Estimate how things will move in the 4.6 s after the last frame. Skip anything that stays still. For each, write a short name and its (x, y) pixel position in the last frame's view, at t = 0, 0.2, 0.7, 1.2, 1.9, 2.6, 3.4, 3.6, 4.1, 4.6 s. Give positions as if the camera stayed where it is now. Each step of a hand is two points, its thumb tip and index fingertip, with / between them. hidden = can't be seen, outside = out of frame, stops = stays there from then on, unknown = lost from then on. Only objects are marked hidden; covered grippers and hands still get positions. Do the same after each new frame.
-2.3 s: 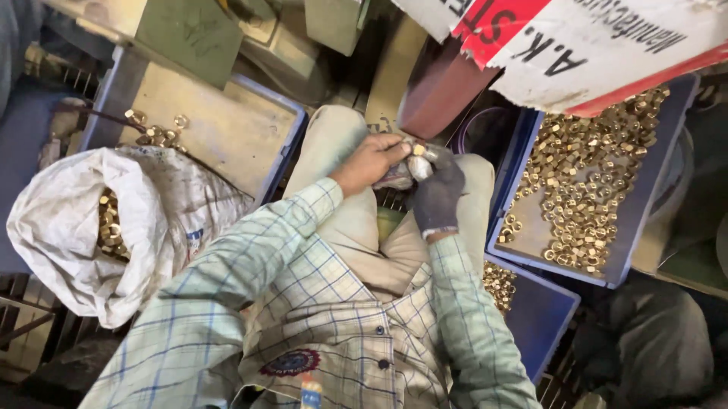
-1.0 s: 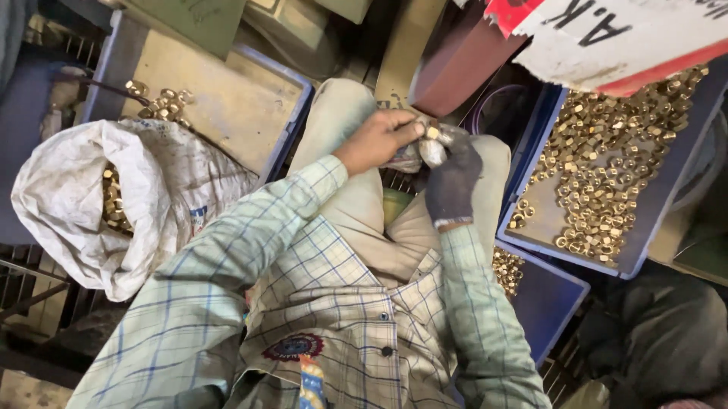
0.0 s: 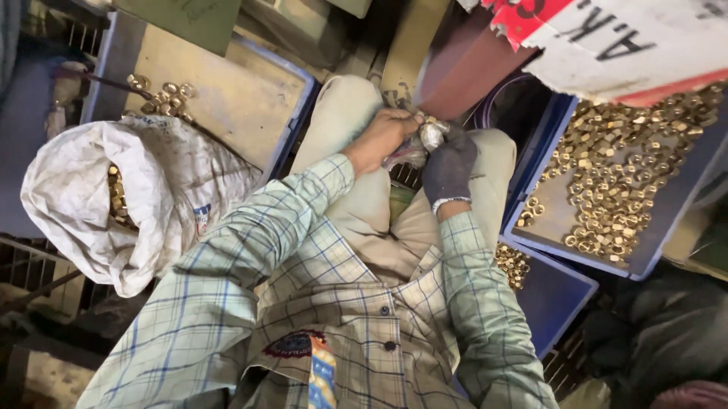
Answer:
dirty grey rag: (406, 155) (412, 170) (412, 172) (407, 159) (411, 179) (403, 156) (383, 128) (391, 123) (371, 125) (376, 123)
brass hex nut: (430, 120) (442, 139) (444, 148) (432, 124) (438, 150) (425, 124) hidden hidden hidden hidden
short steel holder rod: (442, 126) (454, 146) (459, 154) (444, 131) (455, 157) (439, 131) hidden hidden hidden hidden
left hand: (428, 123)/(436, 132) (429, 137)/(433, 143) (430, 150)/(430, 155) (424, 126)/(431, 136) (429, 141)/(432, 154) (428, 124)/(436, 130) (370, 94)/(384, 98) (377, 94)/(387, 97) (365, 93)/(374, 100) (368, 94)/(378, 98)
right hand: (436, 137)/(431, 124) (446, 149)/(442, 138) (446, 159)/(449, 145) (435, 143)/(429, 125) (459, 158)/(446, 150) (432, 140)/(430, 123) (566, 279)/(580, 280) (564, 236)/(589, 228) (545, 206)/(561, 207) (545, 207)/(548, 212)

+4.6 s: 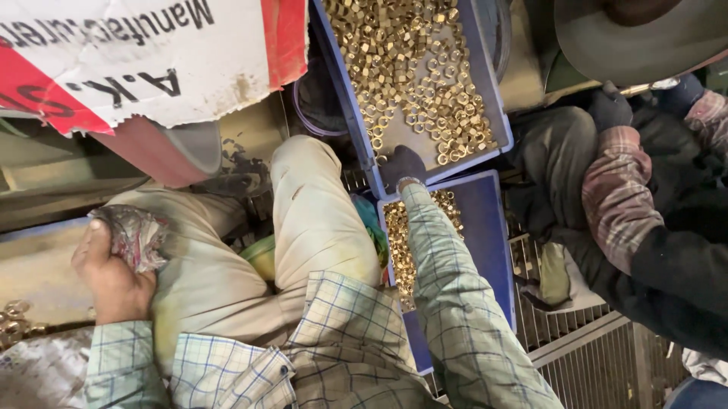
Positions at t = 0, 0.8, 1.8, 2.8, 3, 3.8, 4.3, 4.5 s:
dirty grey rag: (134, 235) (147, 231) (216, 240) (218, 233) stops
brass hex nut: hidden (397, 156) (227, 224) hidden hidden hidden hidden hidden
left hand: (97, 222)/(115, 215) (118, 222)/(140, 209) (227, 230)/(228, 221) stops
right hand: (381, 160)/(390, 160) (396, 166)/(397, 142) (234, 245)/(229, 225) (236, 247)/(235, 229) (240, 246)/(237, 227) (236, 248)/(234, 232) stops

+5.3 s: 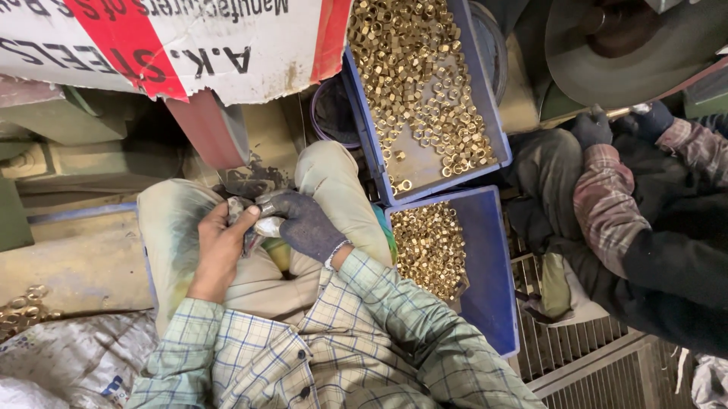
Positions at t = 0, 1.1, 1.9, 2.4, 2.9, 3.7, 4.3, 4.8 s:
dirty grey rag: (240, 215) (240, 214) (240, 214) (247, 219) (248, 232) (235, 220) (242, 204) (244, 224)
brass hex nut: hidden hidden hidden (279, 182) (259, 208) (240, 185) (240, 170) (243, 194)
short steel holder rod: hidden hidden hidden (293, 183) (269, 208) (254, 183) (253, 169) (247, 194)
left hand: (254, 209)/(254, 205) (254, 209)/(253, 206) (253, 210)/(251, 205) (225, 201)/(243, 194) (241, 221)/(252, 207) (230, 191)/(246, 192) (235, 177)/(247, 179) (228, 190)/(238, 184)
right hand: (260, 228)/(258, 212) (264, 225)/(259, 210) (265, 226)/(260, 208) (282, 199)/(276, 183) (256, 230)/(247, 205) (250, 196)/(246, 186) (256, 185)/(241, 173) (240, 208)/(229, 189)

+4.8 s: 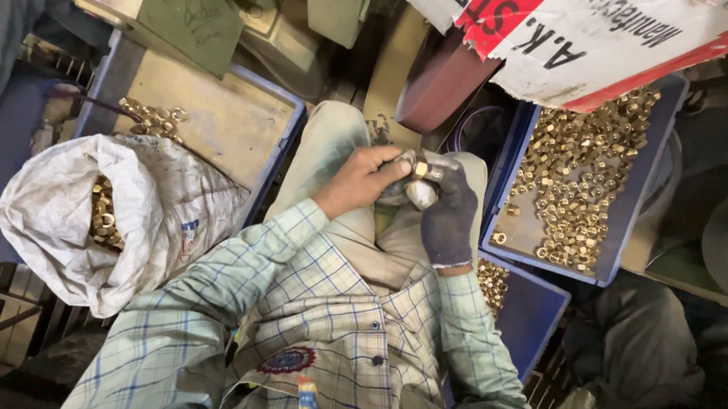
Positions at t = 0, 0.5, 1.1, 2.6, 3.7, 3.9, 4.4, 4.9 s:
dirty grey rag: (395, 191) (390, 170) (392, 167) (398, 186) (395, 164) (399, 189) (391, 167) (400, 168)
brass hex nut: (421, 169) (413, 142) (417, 141) (426, 164) (422, 143) (430, 164) (410, 136) (426, 148)
short steel holder rod: (435, 174) (424, 148) (429, 147) (439, 169) (435, 148) (443, 171) (423, 142) (439, 152)
left hand: (407, 157)/(413, 156) (405, 141)/(410, 152) (406, 144)/(411, 146) (411, 151)/(413, 152) (408, 145)/(412, 146) (413, 149)/(415, 155) (404, 138)/(411, 145) (413, 148)/(415, 147)
right hand: (418, 180)/(425, 160) (421, 157)/(416, 146) (417, 152)/(418, 139) (434, 169)/(427, 157) (431, 153)/(424, 143) (437, 173)/(430, 159) (419, 151)/(415, 142) (431, 154)/(427, 145)

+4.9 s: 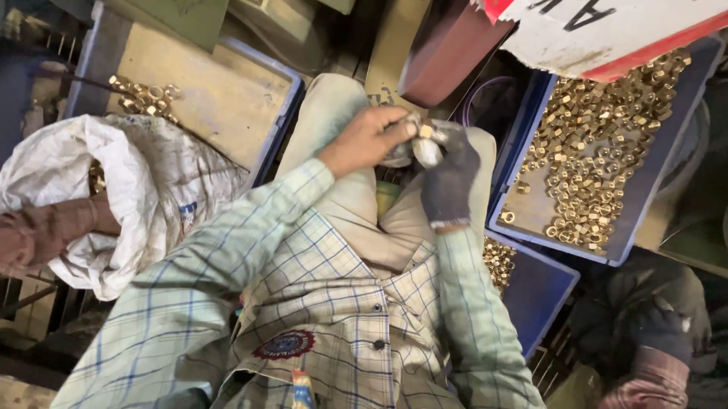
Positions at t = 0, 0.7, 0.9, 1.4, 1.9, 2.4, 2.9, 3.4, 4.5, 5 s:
dirty grey rag: (398, 153) (392, 151) (390, 150) (440, 193) (440, 168) (436, 198) (407, 177) (400, 173) (392, 148) (400, 180)
brass hex nut: (425, 132) (410, 119) (407, 117) (472, 183) hidden hidden hidden hidden hidden hidden
brass hex nut: hidden hidden hidden hidden hidden (517, 192) (432, 181) (445, 177) (414, 114) (432, 152)
short steel holder rod: (439, 136) (424, 125) (421, 124) (490, 194) (514, 189) (535, 184) (457, 187) (461, 182) (426, 120) (447, 157)
left hand: (412, 133)/(414, 131) (405, 119)/(411, 127) (405, 119)/(411, 126) (435, 173)/(444, 161) (448, 153)/(443, 161) (446, 169)/(451, 171) (429, 186)/(430, 175) (407, 153)/(417, 168) (407, 116)/(415, 123) (414, 137)/(419, 141)
right hand: (431, 139)/(427, 129) (427, 138)/(418, 124) (420, 136)/(413, 122) (467, 193)/(485, 183) (570, 301)/(570, 295) (508, 199)/(523, 175) (434, 199)/(448, 175) (438, 179)/(446, 157) (425, 135)/(417, 121) (434, 162)/(434, 144)

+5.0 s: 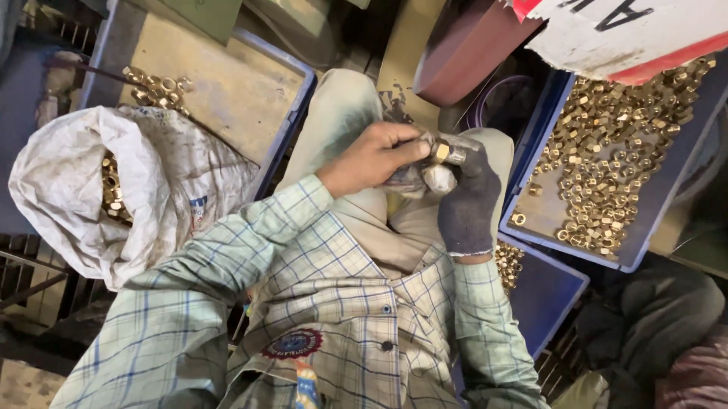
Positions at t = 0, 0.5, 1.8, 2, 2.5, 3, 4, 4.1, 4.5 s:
dirty grey rag: (407, 178) (401, 147) (399, 142) (402, 143) (406, 159) (399, 143) (398, 143) (396, 143) (411, 158)
brass hex nut: (441, 151) (427, 114) (423, 110) (426, 110) (437, 133) (421, 111) (421, 111) (417, 111) (441, 138)
short steel holder rod: (456, 157) (439, 120) (435, 117) (438, 116) (450, 138) (434, 117) (434, 118) (429, 118) (456, 143)
left hand: (423, 135)/(428, 139) (418, 116)/(424, 126) (418, 108)/(425, 121) (420, 110)/(425, 118) (423, 127)/(423, 140) (417, 107)/(423, 120) (415, 112)/(419, 125) (412, 112)/(418, 123) (424, 127)/(424, 129)
right hand: (443, 161)/(444, 143) (432, 130)/(428, 119) (439, 128)/(429, 119) (436, 121)/(428, 107) (450, 135)/(440, 129) (433, 127)/(426, 113) (432, 138)/(429, 130) (431, 135)/(426, 126) (444, 145)/(441, 133)

